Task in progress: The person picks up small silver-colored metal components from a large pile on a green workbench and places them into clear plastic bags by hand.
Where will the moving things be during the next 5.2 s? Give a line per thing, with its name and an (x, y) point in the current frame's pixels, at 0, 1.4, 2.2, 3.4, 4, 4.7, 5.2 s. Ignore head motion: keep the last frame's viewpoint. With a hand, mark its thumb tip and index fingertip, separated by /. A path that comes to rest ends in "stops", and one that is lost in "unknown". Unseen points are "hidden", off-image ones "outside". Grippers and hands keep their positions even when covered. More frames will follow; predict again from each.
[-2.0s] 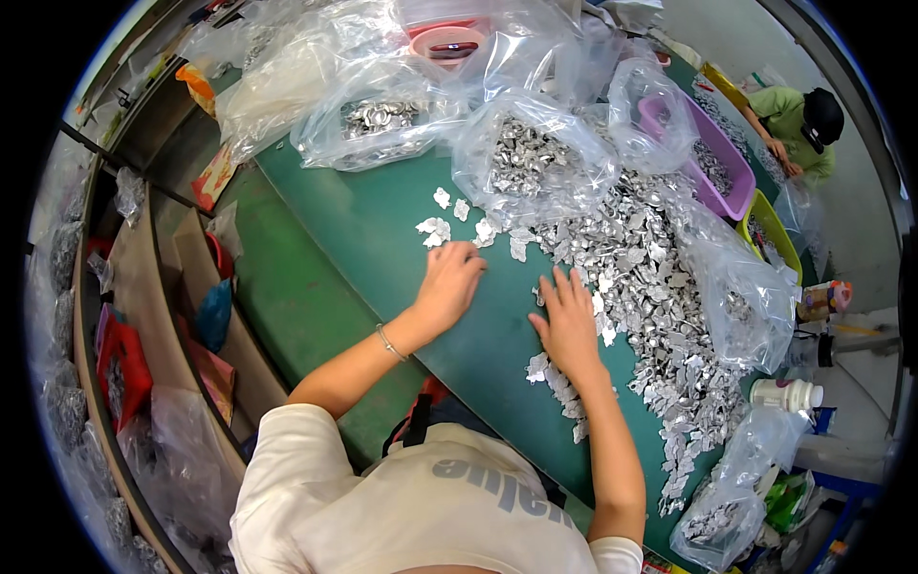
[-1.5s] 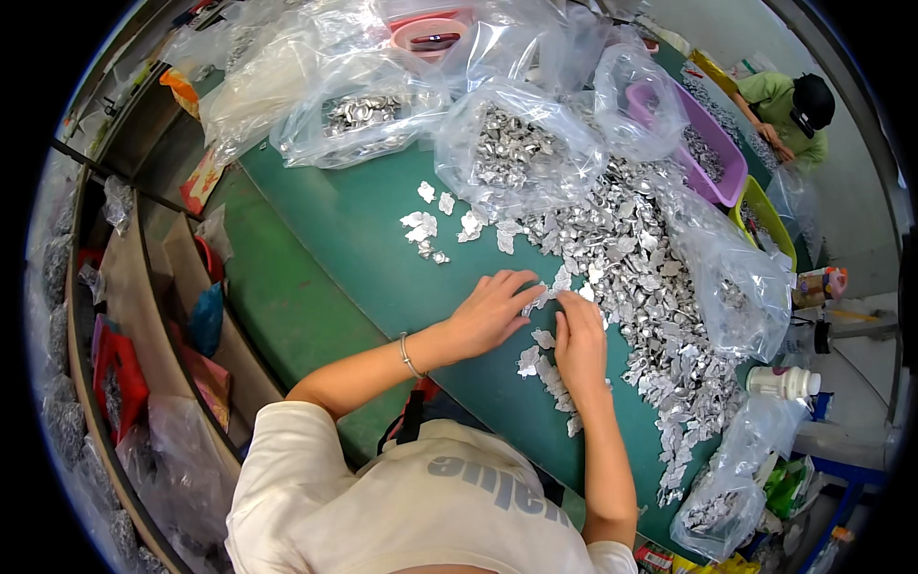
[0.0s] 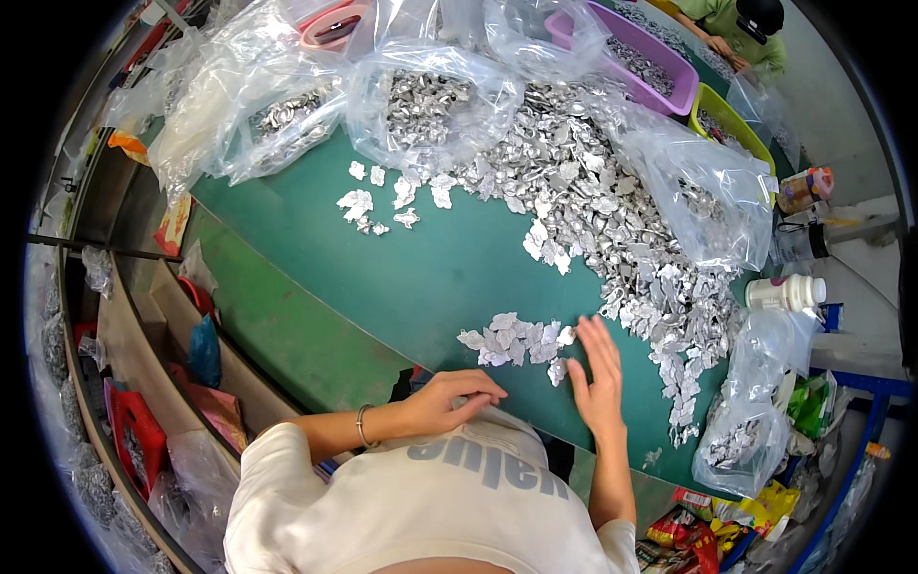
handful of flat silver metal pieces: (516, 343) (484, 414) (449, 408) hidden hidden hidden hidden
handful of flat silver metal pieces: hidden hidden hidden hidden (657, 352) (571, 364) (555, 348)
left hand: (483, 399)/(501, 396) (498, 383)/(524, 406) (461, 385)/(480, 398) (755, 423)/(750, 417) (661, 371)/(693, 368) (562, 380)/(598, 362) (513, 385)/(555, 381)
right hand: (568, 364)/(578, 328) (480, 353)/(483, 319) (492, 421)/(476, 409) (684, 481)/(692, 468) (657, 383)/(691, 370) (635, 392)/(671, 387) (573, 400)/(608, 372)

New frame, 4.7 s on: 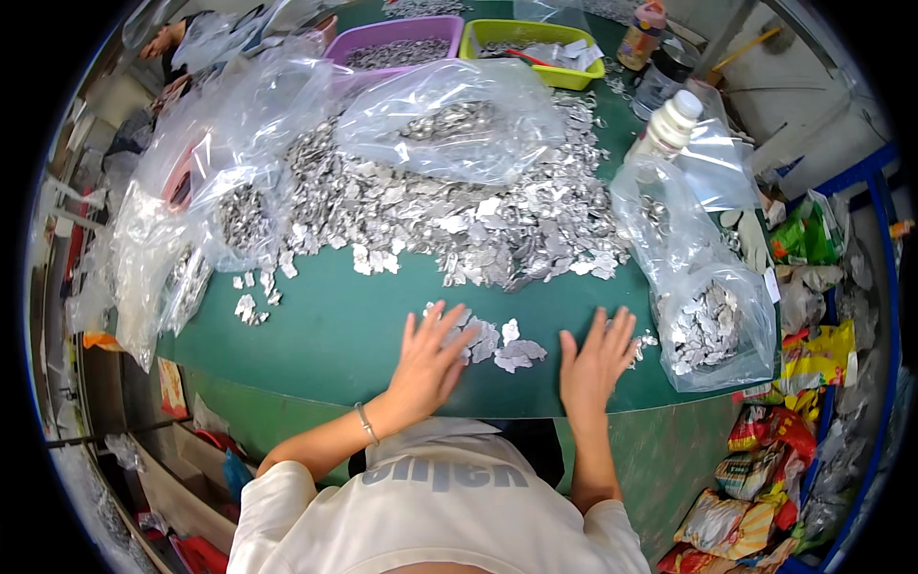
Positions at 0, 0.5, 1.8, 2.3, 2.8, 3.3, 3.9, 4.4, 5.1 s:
handful of flat silver metal pieces: (491, 342) (466, 335) (454, 350) (445, 347) (439, 403) (437, 421) (455, 418) (442, 422) (357, 434)
left hand: (459, 363)/(477, 330) (419, 389)/(449, 367) (423, 445)/(445, 444) (441, 395)/(467, 406) (422, 392)/(453, 400) (426, 393)/(445, 397) (430, 385)/(462, 404) (422, 397)/(443, 408) (359, 416)/(372, 413)
right hand: (555, 335)/(593, 309) (484, 376)/(499, 332) (470, 407)/(468, 355) (439, 447)/(421, 417) (426, 401)/(407, 369) (417, 443)/(399, 423) (428, 370)/(415, 338) (434, 425)/(423, 420) (456, 388)/(445, 381)

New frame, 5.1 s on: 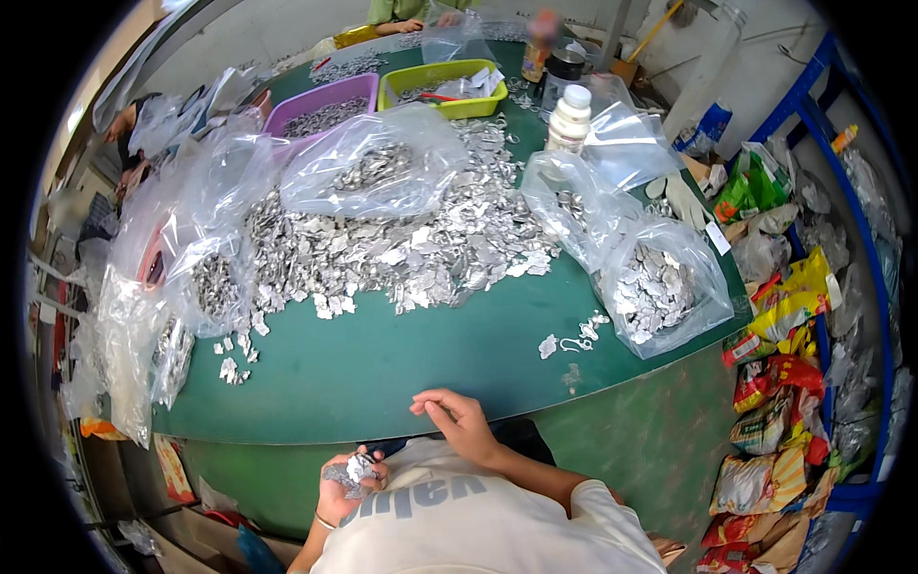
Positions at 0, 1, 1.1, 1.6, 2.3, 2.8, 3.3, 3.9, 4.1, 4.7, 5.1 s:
clear plastic bag of flat metal pieces: (660, 287) (667, 294) (664, 292) (668, 260) stops
small bunch of silver metal scraps: (591, 329) (591, 329) (591, 329) (591, 329) (591, 329) (591, 329) (591, 329) (573, 327) (543, 320) (443, 398) (439, 445)
left hand: (348, 451)/(359, 446) (659, 257)/(666, 248) (658, 261)/(666, 247) (642, 237)/(653, 211) (562, 350)/(577, 323) (539, 340)/(545, 326) (528, 323)/(539, 314) (524, 372)/(532, 350) (516, 408)/(528, 397) (453, 435)/(484, 438) (445, 440)/(464, 440)
right hand: (427, 403)/(416, 399) (670, 333)/(685, 328) (681, 320)/(679, 316) (709, 285)/(699, 278) (581, 319)/(595, 297) (593, 303)/(594, 280) (594, 286)/(595, 278) (573, 337)/(581, 317) (548, 335)/(549, 316) (457, 410)/(451, 392) (513, 318)/(517, 292)

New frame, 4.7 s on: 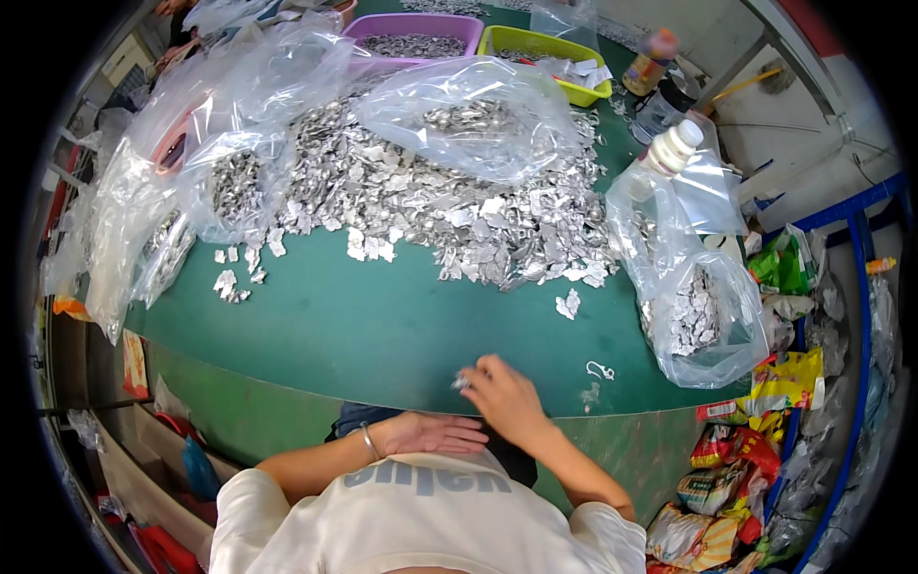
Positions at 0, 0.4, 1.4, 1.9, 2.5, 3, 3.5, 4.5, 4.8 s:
small bunch of silver metal scraps: (462, 382) (438, 426) (477, 375) (463, 362) (446, 346) hidden hidden hidden hidden
left hand: (453, 418)/(480, 427) (442, 420)/(461, 425) (474, 385)/(490, 354) (460, 366)/(480, 334) (450, 346)/(463, 327) (475, 165)/(488, 137) (483, 259)/(502, 224) (436, 322)/(458, 297) (441, 311)/(454, 274)
right hand: (467, 394)/(467, 376) (553, 321)/(566, 296) (495, 352)/(470, 336) (482, 336)/(451, 331) (453, 350)/(441, 329) (468, 348)/(458, 331) (491, 273)/(502, 237) (467, 326)/(472, 307) (475, 296)/(484, 268)

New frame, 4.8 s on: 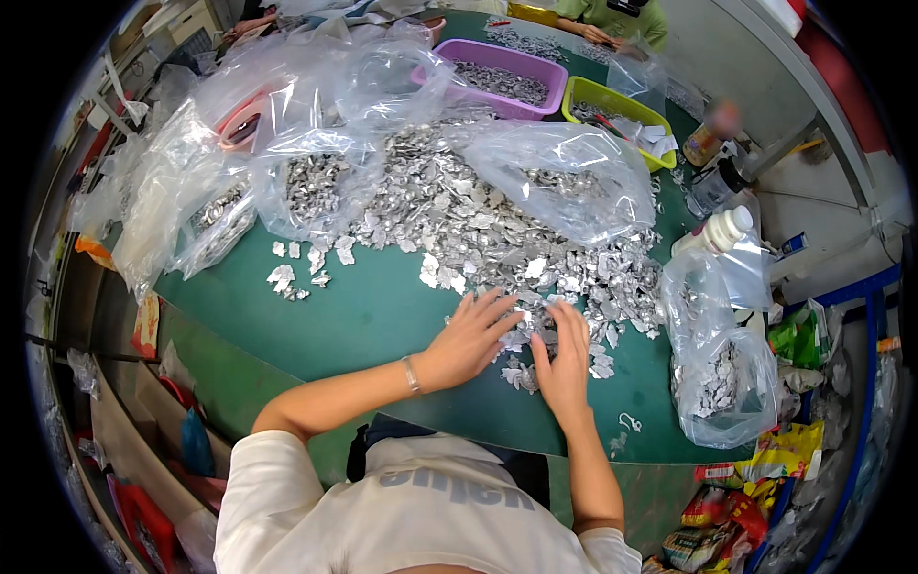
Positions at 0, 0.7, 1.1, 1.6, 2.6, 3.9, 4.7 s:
left hand: (498, 348)/(518, 316) (485, 308)/(491, 285) (480, 301)/(485, 288) (463, 302)/(468, 290) stops
right hand: (534, 341)/(547, 316) (544, 296)/(556, 274) (551, 313)/(558, 308) (530, 284)/(545, 288) (546, 290)/(550, 295) (548, 287)/(551, 286) (533, 297)/(534, 292)

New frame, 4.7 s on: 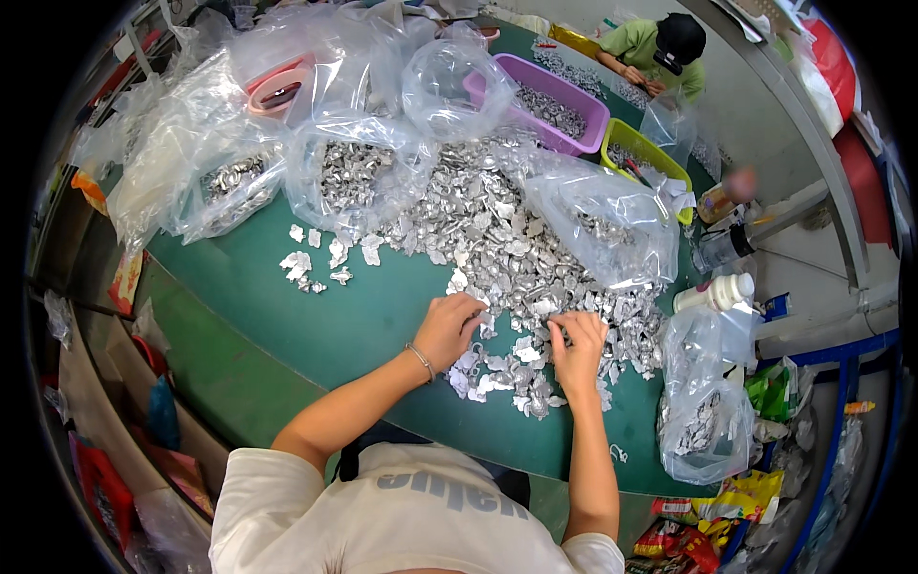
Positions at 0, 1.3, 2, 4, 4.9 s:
small white tag: hidden (504, 318) (573, 150) hidden hidden
left hand: (478, 320)/(483, 310) (494, 321)/(500, 308) (557, 153)/(553, 160) (504, 406)/(530, 393) (530, 368)/(545, 378)
right hand: (549, 326)/(552, 322) (515, 336)/(516, 314) (519, 374)/(522, 361) (538, 420)/(545, 412) (572, 382)/(577, 382)

